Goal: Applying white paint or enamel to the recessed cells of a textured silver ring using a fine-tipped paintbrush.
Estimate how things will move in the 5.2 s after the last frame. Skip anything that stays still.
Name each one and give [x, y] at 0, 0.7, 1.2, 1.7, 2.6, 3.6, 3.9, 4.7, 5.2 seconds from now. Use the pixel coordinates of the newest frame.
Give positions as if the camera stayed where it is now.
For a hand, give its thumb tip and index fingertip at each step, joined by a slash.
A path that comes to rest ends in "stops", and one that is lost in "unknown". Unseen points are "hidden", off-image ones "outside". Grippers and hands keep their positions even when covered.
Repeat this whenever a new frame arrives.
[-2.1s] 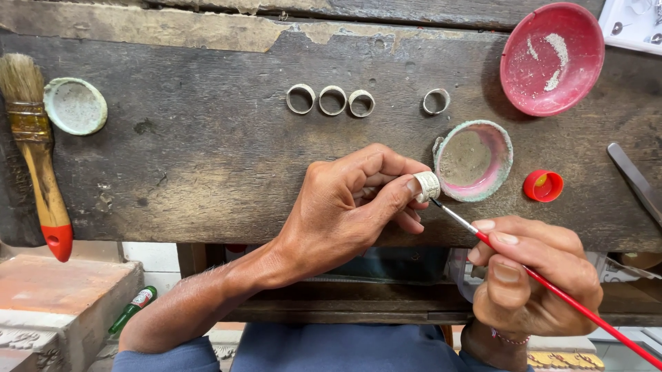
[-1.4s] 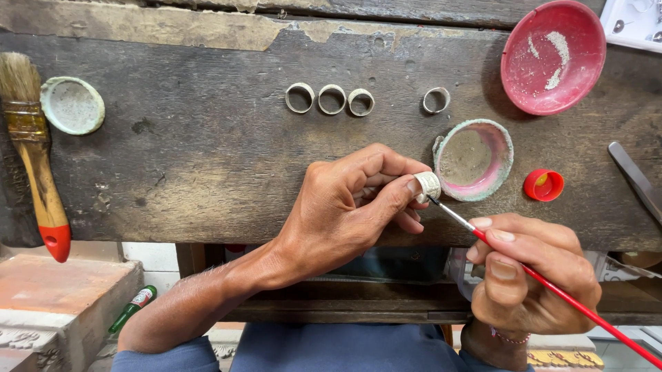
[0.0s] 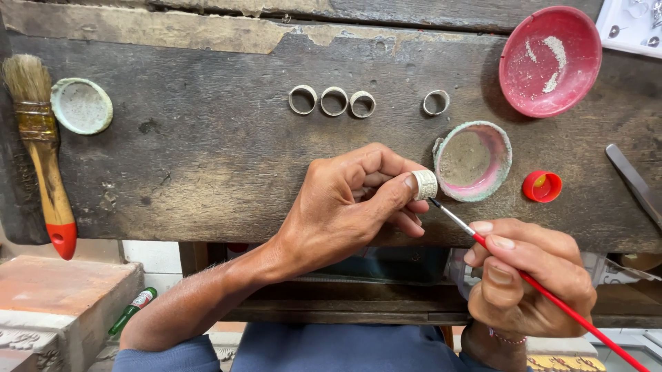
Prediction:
thin red-handled paintbrush: [539, 287] [538, 288] [537, 286] [535, 286] [533, 286] [534, 283] [532, 286] [523, 286] [529, 283]
right hand: [505, 259]/[499, 249] [500, 254]/[497, 247] [503, 254]/[496, 246] [501, 254]/[494, 247] [501, 257]/[495, 248] [508, 262]/[510, 250] [506, 256]/[505, 251] [491, 257]/[492, 249] [503, 255]/[503, 248]

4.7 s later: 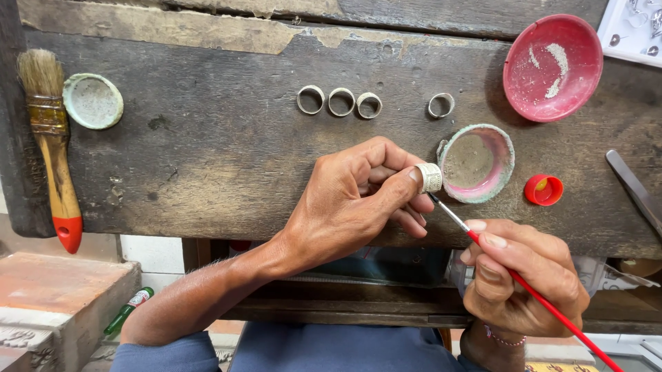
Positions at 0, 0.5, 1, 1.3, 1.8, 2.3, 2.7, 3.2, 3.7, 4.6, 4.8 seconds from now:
thin red-handled paintbrush: [526, 286] [532, 283] [535, 283] [534, 281] [575, 236] [557, 227] [553, 225] [560, 256] [561, 279] stops
right hand: [495, 257]/[495, 250] [507, 256]/[507, 248] [507, 252]/[509, 246] [506, 253]/[507, 247] [546, 211]/[543, 204] [522, 202]/[522, 195] [518, 201]/[519, 194] [532, 231]/[533, 225] [526, 247]/[524, 242] stops

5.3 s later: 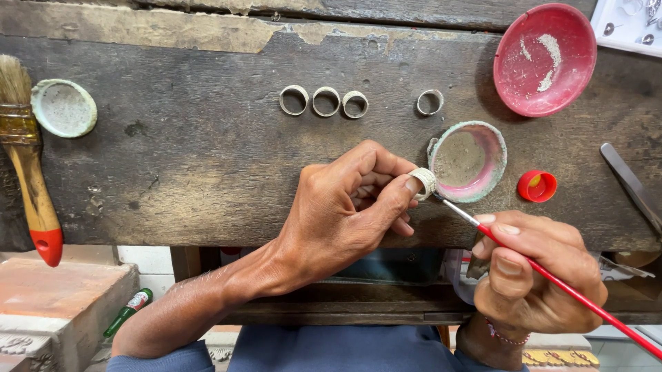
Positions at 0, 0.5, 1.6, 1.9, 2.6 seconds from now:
thin red-handled paintbrush: [549, 277] [548, 272] [546, 263] [547, 263] [553, 267]

